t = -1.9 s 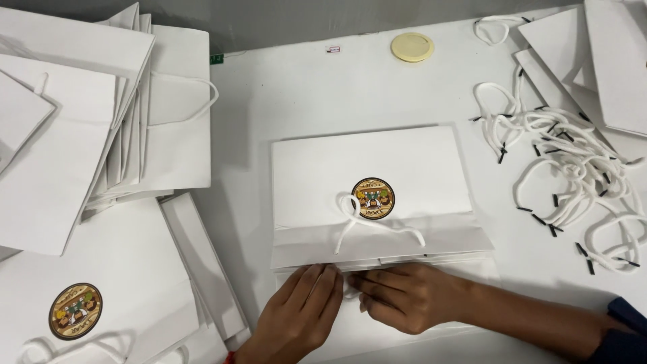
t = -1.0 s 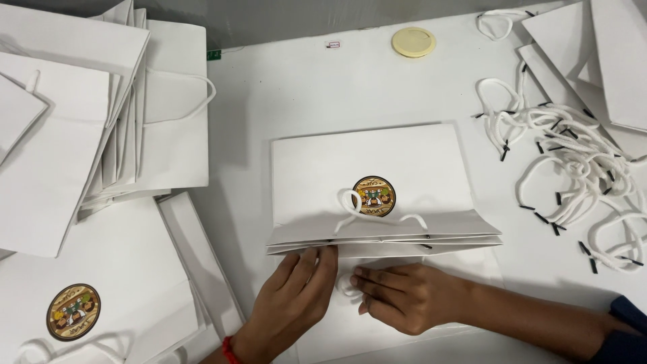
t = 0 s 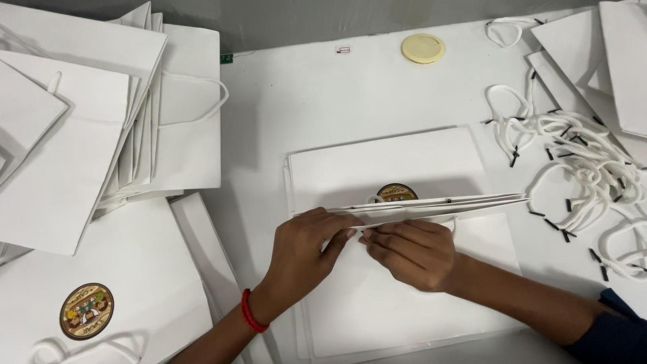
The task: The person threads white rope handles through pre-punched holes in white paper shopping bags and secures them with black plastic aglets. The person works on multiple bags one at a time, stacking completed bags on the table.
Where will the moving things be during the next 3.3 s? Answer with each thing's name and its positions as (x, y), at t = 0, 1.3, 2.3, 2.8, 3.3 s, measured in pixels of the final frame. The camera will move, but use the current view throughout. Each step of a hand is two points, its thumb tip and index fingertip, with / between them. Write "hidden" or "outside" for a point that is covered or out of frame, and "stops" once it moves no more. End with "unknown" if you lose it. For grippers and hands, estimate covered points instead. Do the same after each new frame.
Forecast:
white paper bag with round logo: (404, 258) (416, 269) (422, 260) (403, 205) (389, 238)
white rope handle: (364, 237) (425, 287) (411, 266) (383, 303) hidden
left hand: (351, 233)/(359, 221) (367, 246)/(365, 246) (363, 247)/(364, 240) (344, 270)/(351, 252) (403, 333)/(410, 292)
right hand: (367, 240)/(372, 240) (394, 248)/(375, 239) (387, 300)/(369, 272) (401, 323)/(394, 264) (435, 277)/(436, 268)

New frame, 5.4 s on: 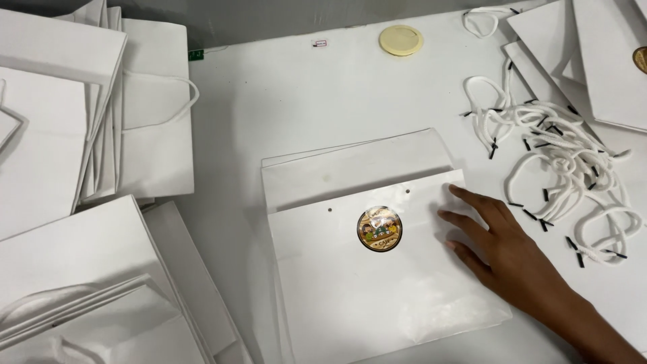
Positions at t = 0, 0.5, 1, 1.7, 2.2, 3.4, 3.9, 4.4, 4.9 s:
white rope handle: (518, 180) (518, 180) (512, 189) (510, 191) (499, 197) (500, 201) (496, 205) (491, 218) (493, 243)
right hand: (447, 250)/(437, 213) (485, 233)/(480, 213) (495, 204)/(493, 198) (450, 244)/(441, 219) (428, 218)/(419, 211) (418, 223)/(412, 207) (424, 220)/(425, 195) (413, 249)/(420, 242) (492, 254)/(498, 240)

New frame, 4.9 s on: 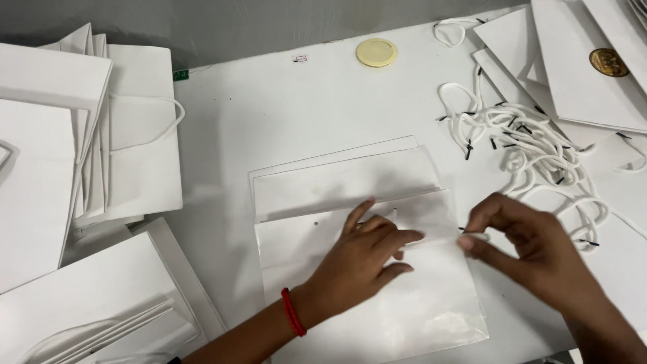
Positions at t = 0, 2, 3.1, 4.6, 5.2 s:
white paper bag with round logo: (106, 308) (94, 347) (116, 305) stops
white paper bag with round logo: (364, 261) (345, 262) (361, 259) (375, 254) (378, 258)
white rope handle: (460, 236) hidden (384, 279) (352, 273) (367, 282)
left hand: (409, 273)/(418, 236) (411, 269)/(413, 264) (331, 243)/(320, 211) (321, 240)/(323, 225) (340, 248)/(335, 244)
right hand: (463, 247)/(468, 233) outside (385, 312)/(372, 283) (334, 238)/(336, 236) (343, 233)/(337, 231)

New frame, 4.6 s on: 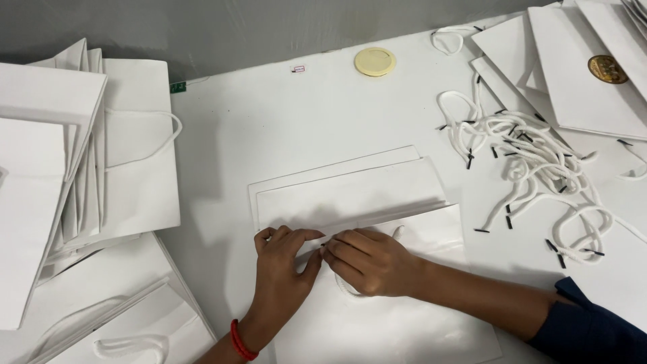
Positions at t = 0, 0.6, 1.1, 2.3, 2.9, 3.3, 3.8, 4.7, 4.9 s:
white paper bag with round logo: (372, 268) (375, 272) (373, 280) (377, 274) (345, 216) (359, 220) (361, 273) (360, 283) (362, 282)
white rope handle: (349, 288) (364, 297) (367, 301) (371, 288) (345, 223) (348, 205) (352, 233) (368, 209) (370, 209)
white rope handle: hidden hidden hidden hidden hidden (501, 209) (501, 209) (485, 214) (477, 216)
left hand: (319, 253)/(320, 238) (337, 262)/(332, 258) (336, 258)/(332, 253) (318, 250)/(323, 249) (337, 284)/(345, 274) (372, 304)/(376, 276) (355, 266)/(357, 260) (364, 239)/(353, 241) (365, 239)/(353, 235)
right hand: (331, 252)/(332, 250) (339, 247)/(334, 245) (346, 252)/(346, 248) (368, 256)/(362, 222) (388, 198)/(375, 180) (408, 287)/(375, 233) (444, 272)/(421, 235) (478, 232)/(466, 223) (409, 242)/(394, 233)

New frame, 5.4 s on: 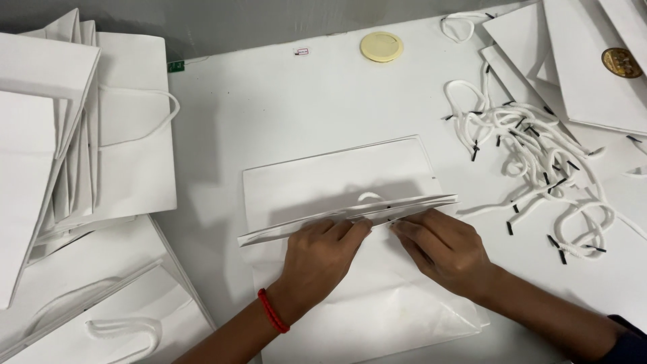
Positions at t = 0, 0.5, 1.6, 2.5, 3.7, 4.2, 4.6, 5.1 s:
white paper bag with round logo: (362, 271) (361, 271) (360, 272) (360, 225) (373, 271) stops
white rope handle: (370, 196) (369, 195) (372, 197) (356, 207) (380, 201) hidden hidden hidden
white rope handle: (480, 209) (484, 206) (476, 218) (450, 280) (379, 278) (320, 256) (319, 254) (339, 251)
left hand: (362, 231)/(362, 225) (360, 235)/(365, 232) (359, 231)/(362, 227) (373, 310)/(374, 304) (321, 239)/(315, 236) (319, 236)/(315, 234) (318, 242)/(318, 236) (331, 252)/(326, 237)
right hand: (398, 233)/(401, 223) (393, 230)/(385, 223) (400, 265)/(403, 258) (516, 259)/(519, 252) (367, 303)/(350, 294) (329, 252)/(336, 248) (326, 256)/(337, 251) (354, 228)/(348, 225)

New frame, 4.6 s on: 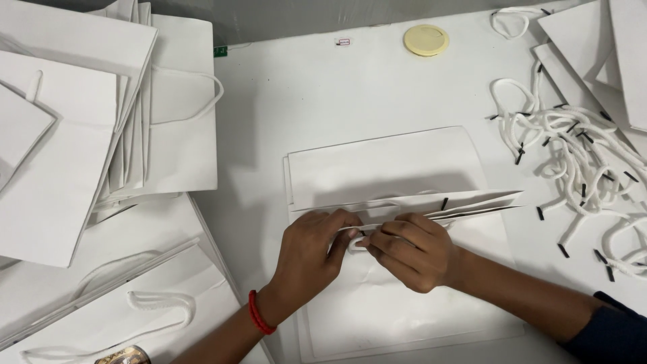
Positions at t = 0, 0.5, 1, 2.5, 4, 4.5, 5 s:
white paper bag with round logo: (406, 263) (408, 266) (412, 273) (415, 213) hidden hidden (160, 279)
white rope handle: hidden hidden hidden (417, 199) hidden hidden (137, 308)
white rope handle: (358, 243) (378, 241) (376, 257) (395, 314) hidden hidden (208, 207)
left hand: (354, 231)/(355, 226) (366, 243)/(363, 227) (373, 247)/(367, 246) (362, 256)/(382, 233) unknown
right hand: (362, 245)/(374, 242) (393, 220)/(388, 216) (379, 242)/(372, 236) (435, 347)/(417, 320) (403, 296)/(381, 271) (404, 284)/(388, 271) (410, 259)/(407, 221)

